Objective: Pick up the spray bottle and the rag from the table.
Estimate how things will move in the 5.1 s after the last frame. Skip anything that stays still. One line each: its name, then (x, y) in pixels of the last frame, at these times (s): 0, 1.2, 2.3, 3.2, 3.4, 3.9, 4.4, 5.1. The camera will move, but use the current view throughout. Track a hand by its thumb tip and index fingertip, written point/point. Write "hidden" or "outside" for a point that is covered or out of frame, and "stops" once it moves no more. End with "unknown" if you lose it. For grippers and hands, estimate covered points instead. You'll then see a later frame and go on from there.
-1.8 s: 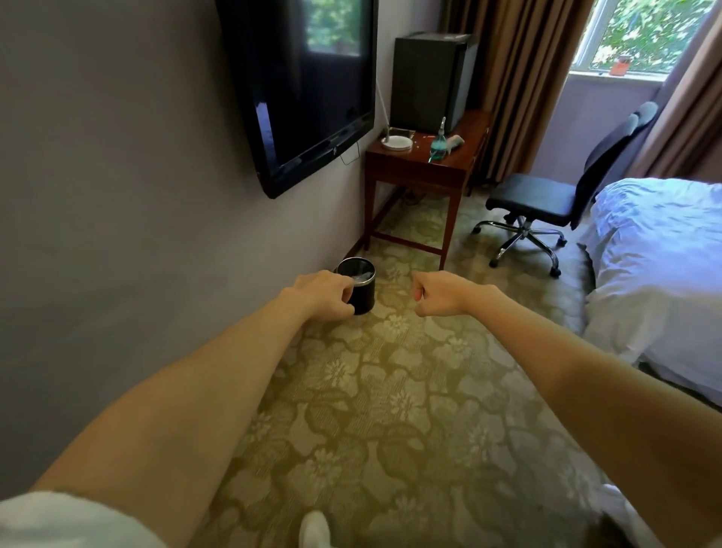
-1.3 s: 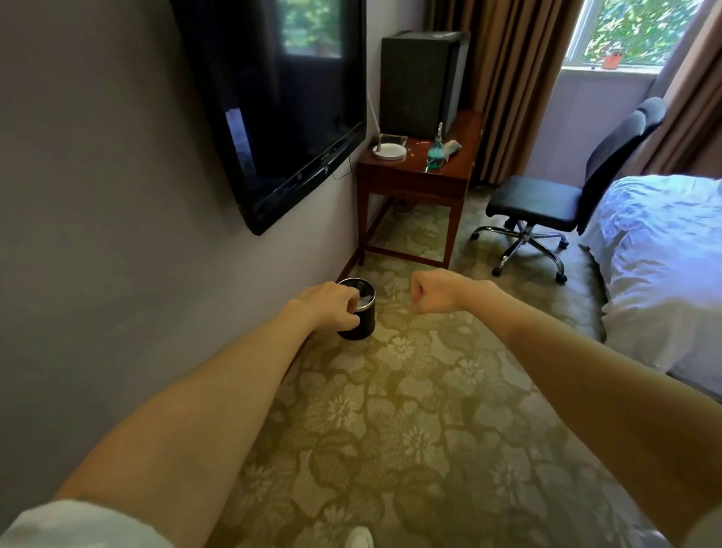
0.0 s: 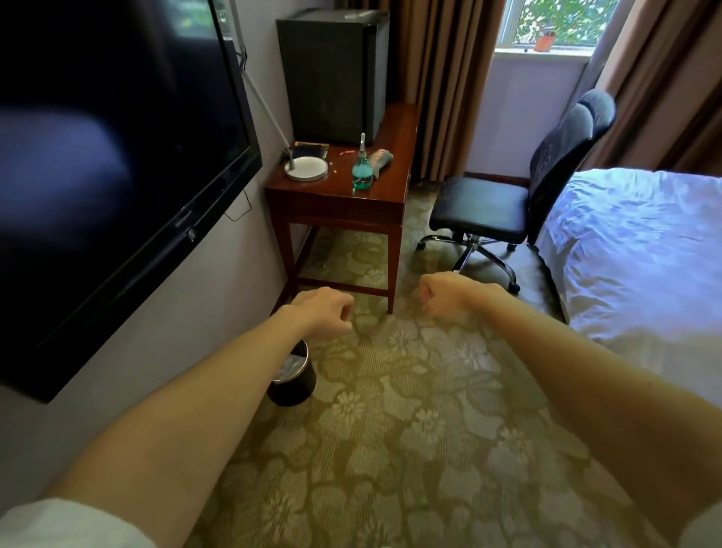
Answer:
left hand: (348, 323)/(344, 321) (377, 206)/(373, 205) (427, 168)/(423, 169) (420, 164)/(417, 166) (417, 162)/(414, 164) (408, 150)/(405, 151) (413, 149)/(410, 150) (401, 151)/(399, 152)
right hand: (424, 308)/(425, 307) (439, 199)/(442, 197) (467, 162)/(467, 161) (461, 153)/(461, 155) (456, 152)/(457, 152) (439, 137)/(438, 137) (440, 135)/(440, 134) (431, 134)/(430, 137)

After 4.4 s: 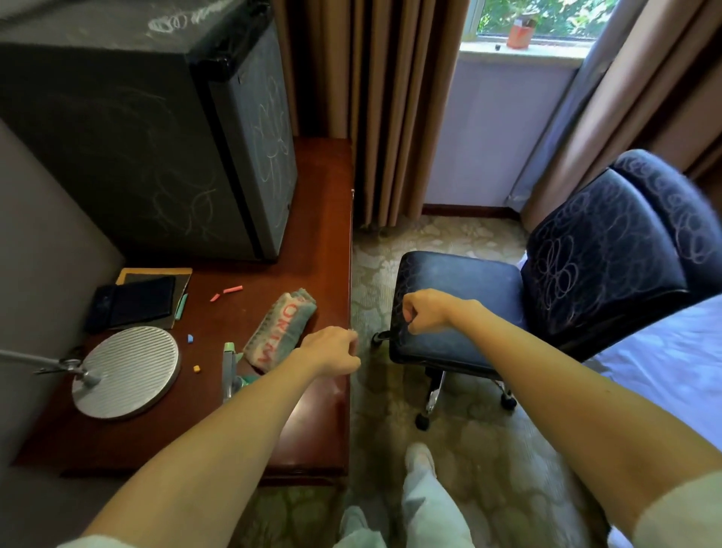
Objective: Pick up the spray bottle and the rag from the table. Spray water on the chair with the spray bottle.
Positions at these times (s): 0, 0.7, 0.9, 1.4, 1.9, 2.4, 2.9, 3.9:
teal spray bottle: (235, 382) (235, 382) (235, 382) (235, 382) (235, 382) (243, 394) (246, 390) (333, 350)
gray rag with red letters: (280, 329) (280, 329) (280, 329) (280, 329) (278, 333) (280, 337) (288, 337) (412, 325)
left hand: (354, 360)/(347, 356) (329, 352)/(323, 350) (324, 349)/(320, 347) (305, 341)/(304, 339) (282, 402)/(281, 414) (247, 373)/(224, 390) (239, 374)/(238, 377) (362, 327)/(369, 312)
right hand: (413, 327)/(411, 320) (391, 313)/(388, 307) (376, 302)/(372, 297) (320, 293)/(302, 281) (291, 331)/(262, 329) (295, 338)/(265, 339) (289, 333)/(259, 333) (419, 325)/(406, 303)

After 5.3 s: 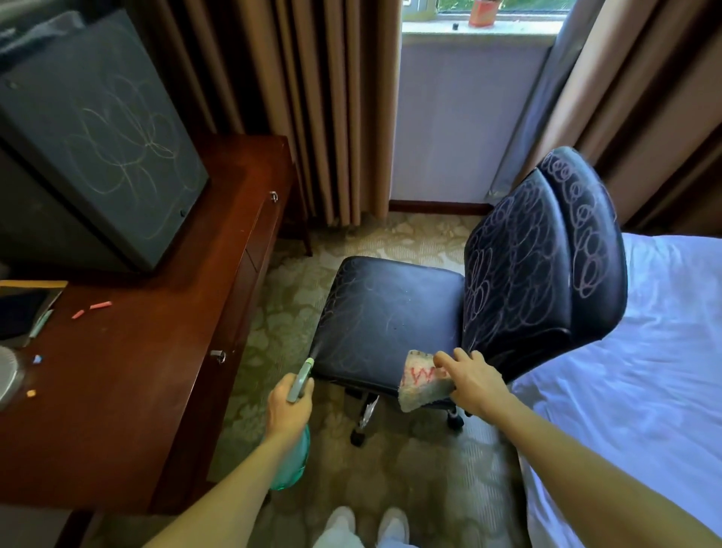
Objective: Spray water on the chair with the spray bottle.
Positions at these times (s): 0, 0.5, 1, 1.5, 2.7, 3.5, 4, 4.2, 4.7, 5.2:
teal spray bottle: (292, 438) (280, 447) (318, 438) (357, 386) (378, 396) (380, 327) (270, 352) (225, 368) (101, 416) (55, 431)
gray rag with red letters: (434, 379) (425, 380) (478, 405) (489, 392) (507, 423) (504, 380) (372, 344) (327, 347) (256, 364) (205, 402)
left hand: (310, 383)/(308, 393) (324, 409)/(320, 411) (367, 412)/(361, 416) (397, 343)/(386, 352) (428, 358)/(416, 364) (407, 277)/(399, 287) (275, 300)/(273, 307) (222, 317)/(222, 324) (85, 370)/(91, 378) (33, 392)/(28, 395)
right hand: (446, 386)/(433, 354) (442, 389)/(429, 355) (498, 417)/(486, 383) (511, 406)/(500, 375) (531, 440)/(520, 406) (532, 397)/(520, 366) (399, 348)/(380, 321) (356, 346)/(336, 323) (284, 361)/(263, 341) (233, 396)/(210, 376)

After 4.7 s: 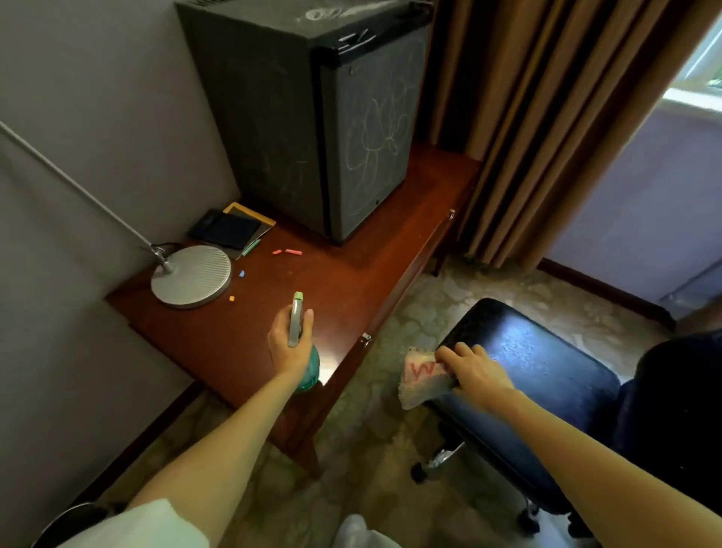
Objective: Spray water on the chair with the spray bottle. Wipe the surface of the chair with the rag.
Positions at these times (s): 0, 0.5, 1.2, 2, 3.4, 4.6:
teal spray bottle: (302, 354) (261, 344) (257, 352) (257, 352) hidden hidden
gray rag with red letters: (431, 375) (371, 384) (388, 391) (517, 464) outside outside
black leather office chair: (609, 412) (609, 412) (609, 412) (609, 412) (609, 412) (620, 349)
left hand: (309, 312)/(307, 319) (261, 308)/(256, 308) (259, 364)/(222, 352) (383, 436)/(364, 410) outside outside
right hand: (453, 385)/(439, 356) (390, 389)/(375, 361) (404, 401)/(392, 370) (540, 479)/(527, 442) outside outside

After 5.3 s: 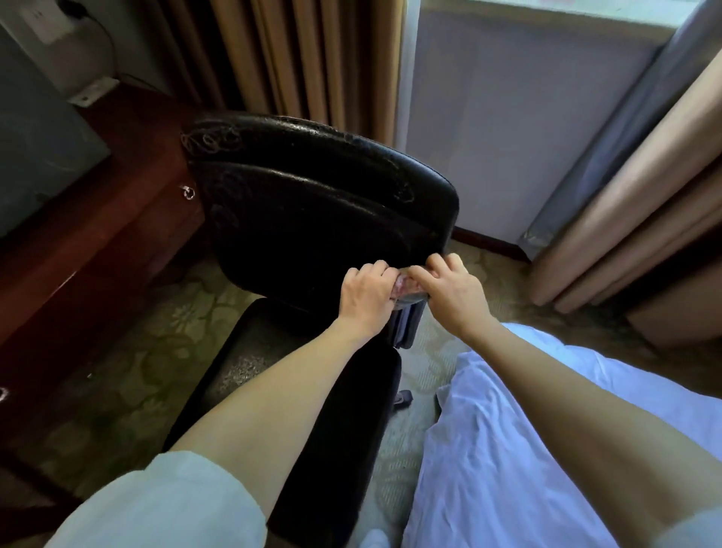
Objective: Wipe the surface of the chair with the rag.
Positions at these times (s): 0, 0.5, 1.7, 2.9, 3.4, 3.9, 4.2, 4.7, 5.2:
gray rag with red letters: (408, 285) (332, 295) (282, 420) (306, 412) (324, 429) (331, 437) (316, 434) (228, 411) (211, 407)
black leather office chair: (310, 299) (277, 314) (276, 339) (240, 347) (246, 365) (242, 355) stops
left hand: (392, 291)/(389, 284) (312, 302)/(313, 290) (264, 464)/(268, 427) (310, 455)/(297, 433) (314, 449)/(307, 428) (320, 462)/(313, 443) (307, 461)/(299, 437) (217, 439)/(206, 418) (194, 440)/(188, 417)
right hand: (436, 290)/(417, 273) (356, 310)/(339, 287) (291, 431)/(279, 426) (317, 414)/(301, 424) (339, 426)/(316, 430) (344, 439)/(320, 443) (336, 433)/(312, 440) (235, 409)/(211, 413) (218, 408)/(191, 411)

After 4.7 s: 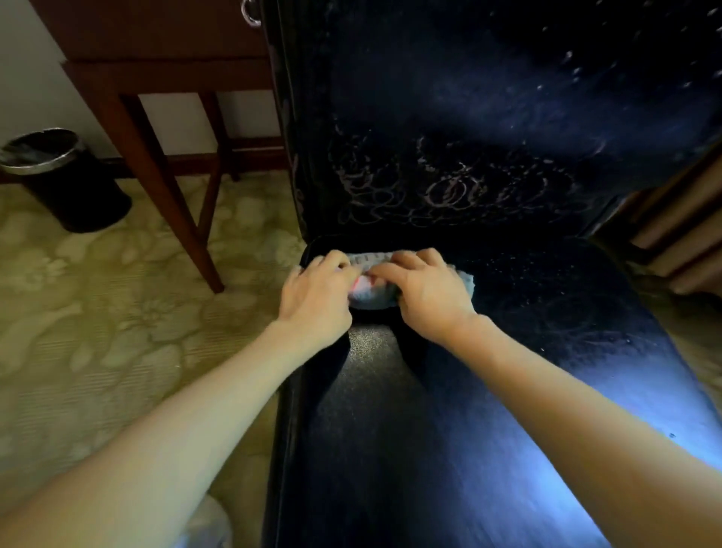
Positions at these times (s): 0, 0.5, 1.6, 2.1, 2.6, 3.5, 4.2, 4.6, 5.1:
gray rag with red letters: (389, 281) (376, 257) (360, 424) (346, 266) (374, 477) (502, 290) (547, 382) outside (610, 327)
left hand: (344, 294)/(362, 258) (323, 268)/(346, 239) (295, 458)/(304, 391) (298, 285)/(310, 262) outside/(330, 484) (454, 298)/(471, 256) (494, 415)/(510, 363) outside (562, 330)/(585, 285)
right hand: (398, 290)/(371, 261) (380, 268)/(355, 235) (368, 472)/(330, 423) (351, 270)/(319, 241) outside/(336, 508) (519, 302)/(488, 281) (573, 424)/(526, 392) outside (640, 346)/(600, 313)

